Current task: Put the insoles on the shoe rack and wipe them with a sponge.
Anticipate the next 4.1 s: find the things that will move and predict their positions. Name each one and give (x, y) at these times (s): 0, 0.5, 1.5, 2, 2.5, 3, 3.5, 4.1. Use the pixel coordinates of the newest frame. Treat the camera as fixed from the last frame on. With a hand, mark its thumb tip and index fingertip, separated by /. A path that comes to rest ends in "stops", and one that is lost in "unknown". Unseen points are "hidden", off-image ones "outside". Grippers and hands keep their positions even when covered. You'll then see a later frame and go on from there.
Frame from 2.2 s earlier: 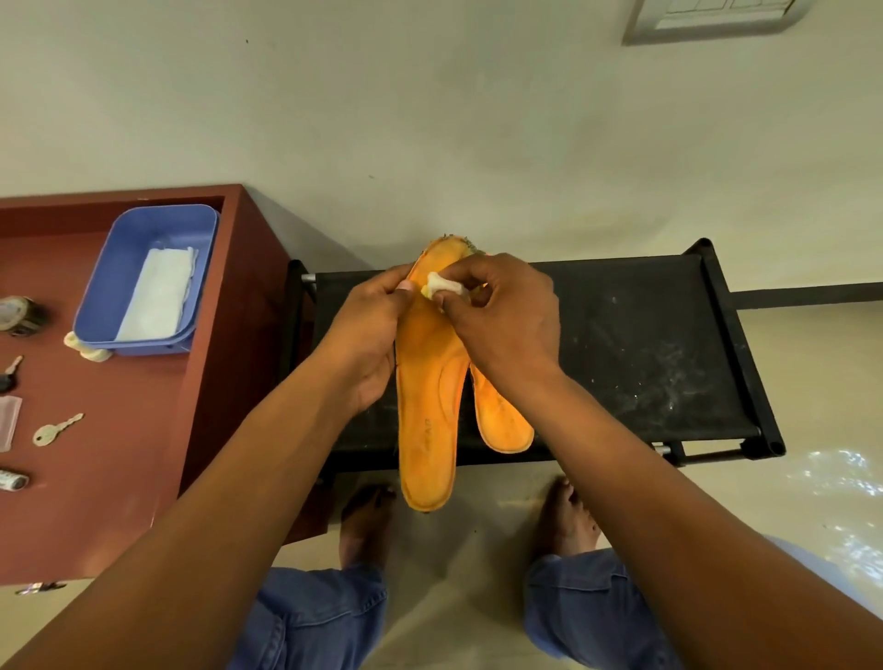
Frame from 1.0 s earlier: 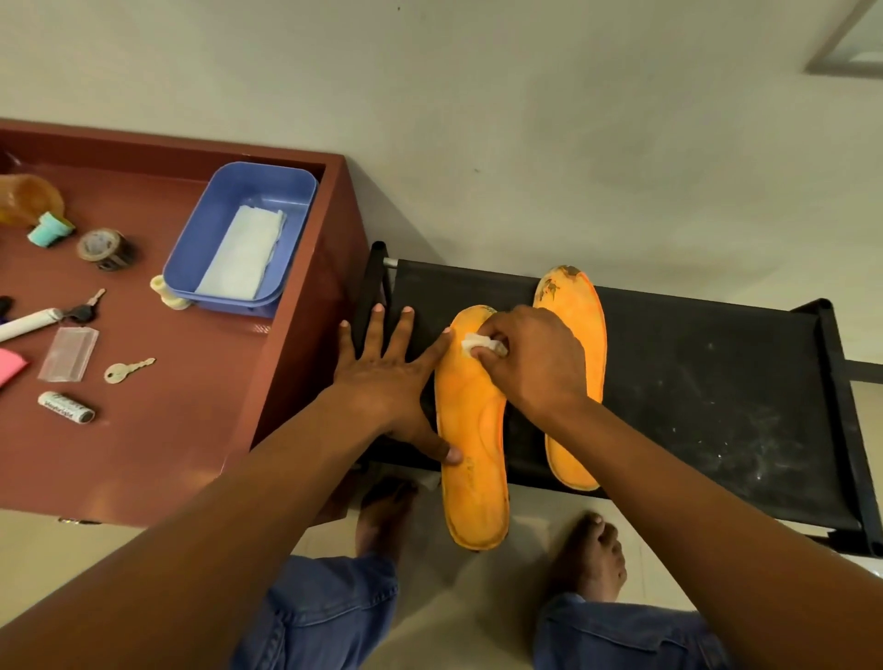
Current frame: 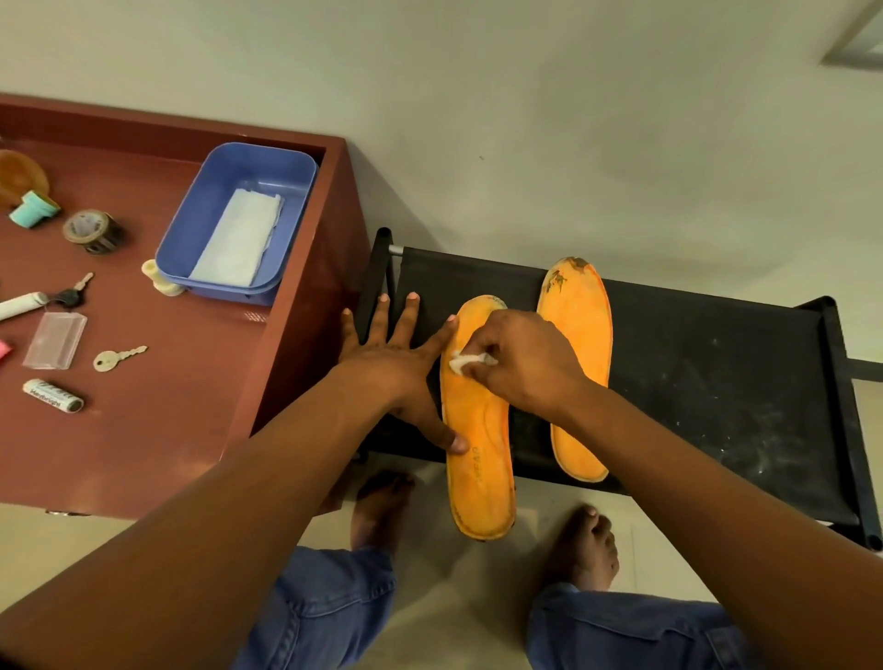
small white sponge: (469, 362) (474, 326) (484, 315) (472, 390) (476, 325) (475, 428) (504, 345) (495, 403)
right hand: (460, 360)/(459, 351) (468, 320)/(475, 316) (482, 309)/(488, 296) (463, 383)/(470, 377) (479, 320)/(479, 306) (470, 432)/(470, 424) (509, 342)/(511, 330) (493, 401)/(500, 393)

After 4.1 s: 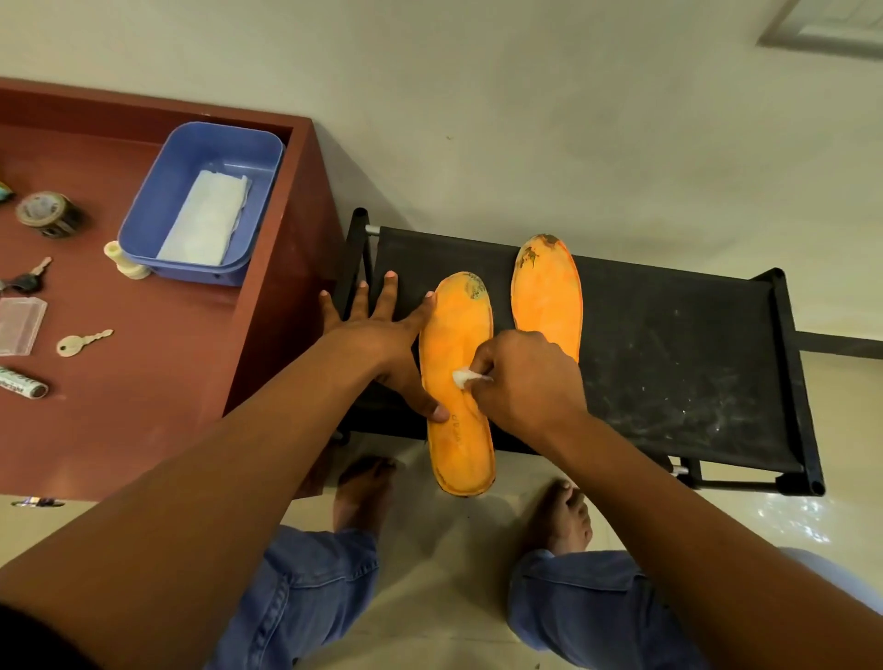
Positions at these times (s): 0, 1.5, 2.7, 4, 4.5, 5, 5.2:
orange insole with dark underside: (454, 383) (463, 309) stops
small white sponge: (468, 377) (477, 324) (471, 377) (477, 320) (479, 353) (459, 336) (453, 319)
left hand: (440, 419)/(429, 290) (464, 395)/(446, 285) (465, 408)/(443, 287) (465, 410)/(444, 288) (464, 408)/(442, 287) stops
right hand: (466, 375)/(473, 368) (470, 317)/(481, 320) (466, 376)/(461, 372) (478, 317)/(485, 314) (478, 355)/(473, 348) (459, 334)/(455, 334) (452, 316)/(448, 311)

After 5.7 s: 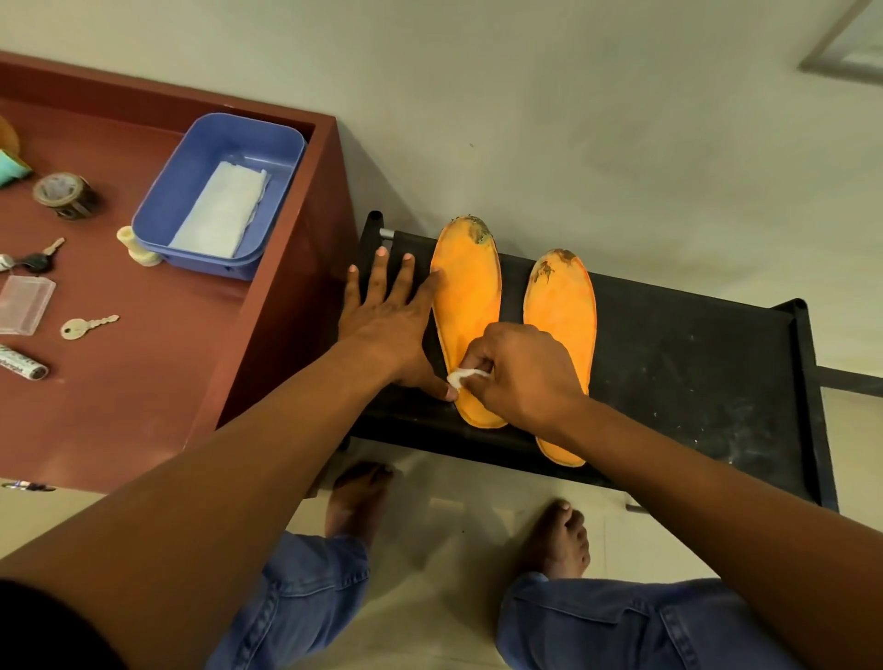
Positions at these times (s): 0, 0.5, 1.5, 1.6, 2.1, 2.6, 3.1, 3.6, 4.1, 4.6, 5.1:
small white sponge: (464, 376) (455, 338) (447, 292) (446, 309) (449, 225) (460, 357) (477, 401) (464, 406) (452, 384) (461, 399) (492, 426)
left hand: (456, 396)/(435, 264) (454, 396)/(430, 267) (454, 396)/(417, 267) (454, 396)/(417, 268) (453, 398)/(417, 269) (455, 397)/(424, 260) (455, 362)/(446, 272) (457, 357)/(449, 272) (457, 355)/(449, 271) (457, 358)/(450, 270) (471, 382)/(445, 274)
right hand: (462, 373)/(457, 371) (453, 335)/(453, 336) (445, 290)/(448, 286) (444, 306)/(447, 304) (453, 224)/(459, 221) (461, 355)/(458, 354) (472, 396)/(477, 396) (461, 408)/(456, 402) (455, 381)/(443, 375) (462, 398)/(455, 394) (492, 429)/(482, 417)

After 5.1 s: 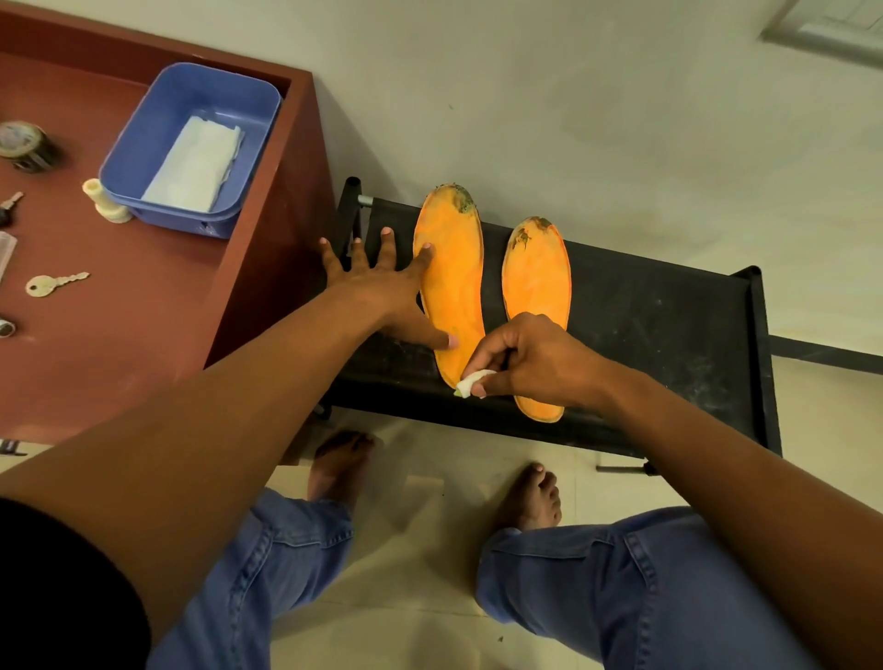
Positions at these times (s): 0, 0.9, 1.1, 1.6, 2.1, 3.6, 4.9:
orange insole with dark underside: (451, 286) (452, 288) (451, 289) (454, 287) (453, 287) (450, 275) (451, 258)
small white sponge: (472, 383) (473, 247) (471, 287) (461, 217) (465, 282) (470, 278) (471, 264)
left hand: (452, 342)/(425, 238) (448, 366)/(429, 243) (450, 366)/(428, 242) (448, 364)/(429, 240) (450, 363)/(429, 241) (434, 277)/(426, 227) (441, 227)/(469, 221)
right hand: (473, 385)/(462, 374) (477, 240)/(480, 240) (471, 284)/(475, 280) (462, 208)/(473, 205) (464, 281)/(471, 280) (463, 273)/(470, 269) (468, 262)/(467, 256)

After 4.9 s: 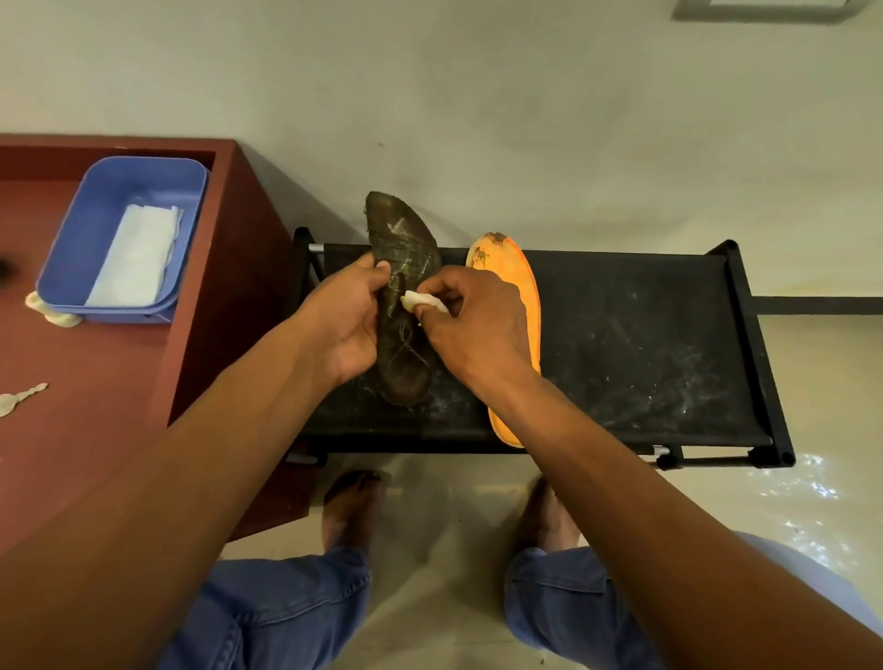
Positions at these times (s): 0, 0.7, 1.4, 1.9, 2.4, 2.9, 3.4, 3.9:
orange insole with dark underside: (403, 297) (410, 300) (426, 276) (392, 286) (376, 282) (387, 286) (415, 284) (435, 297)
small white sponge: (422, 301) (425, 301) (432, 286) (402, 315) (385, 323) (402, 318) (435, 289) (443, 269)
left hand: (385, 269)/(415, 256) (396, 280)/(423, 272) (407, 282)/(434, 275) (390, 257)/(435, 276) (346, 249)/(405, 255) (362, 252)/(418, 262) (398, 258)/(458, 282) (408, 262)/(475, 281)
right hand: (418, 300)/(416, 294) (421, 298)/(419, 292) (431, 285)/(433, 279) (397, 316)/(395, 305) (381, 326)/(381, 315) (395, 322)/(395, 313) (436, 289)/(431, 287) (441, 273)/(438, 269)

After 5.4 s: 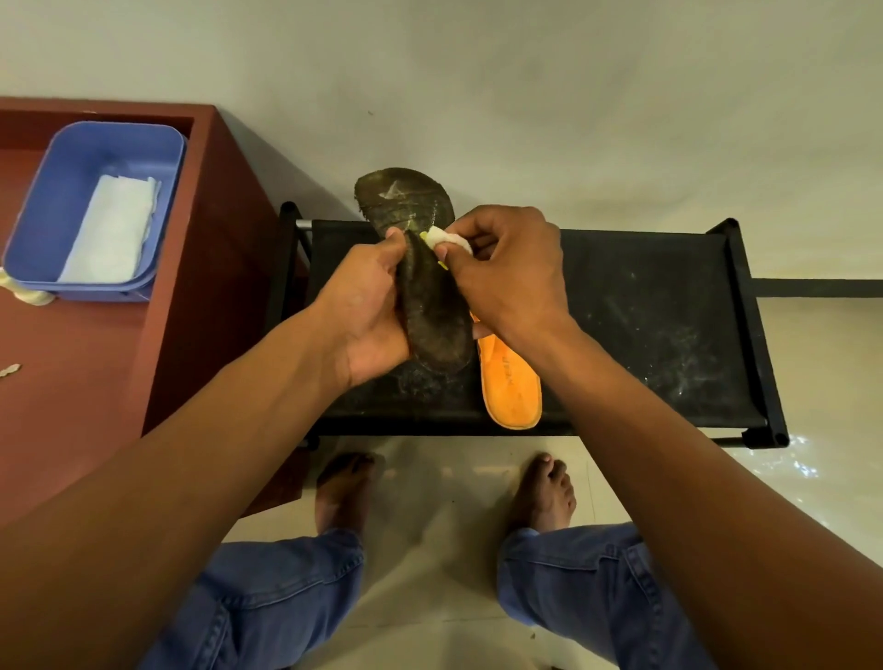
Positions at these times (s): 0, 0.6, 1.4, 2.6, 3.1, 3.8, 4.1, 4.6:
orange insole with dark underside: (424, 268) (425, 275) (394, 279) (397, 291) (413, 296) (400, 292) (416, 293) (415, 284)
small white sponge: (446, 240) (441, 241) (417, 268) (391, 283) (416, 262) (396, 283) (432, 261) (456, 245)
left hand: (398, 234)/(456, 249) (404, 238)/(455, 253) (359, 211)/(420, 234) (374, 217)/(434, 246) (390, 223)/(453, 252) (379, 219)/(443, 246) (393, 221)/(456, 247) (386, 210)/(446, 239)
right hand: (440, 243)/(442, 236) (437, 236)/(442, 236) (404, 267)/(415, 266) (391, 283)/(388, 267) (411, 266)/(409, 254) (388, 286)/(389, 276) (424, 260)/(429, 257) (453, 242)/(454, 236)

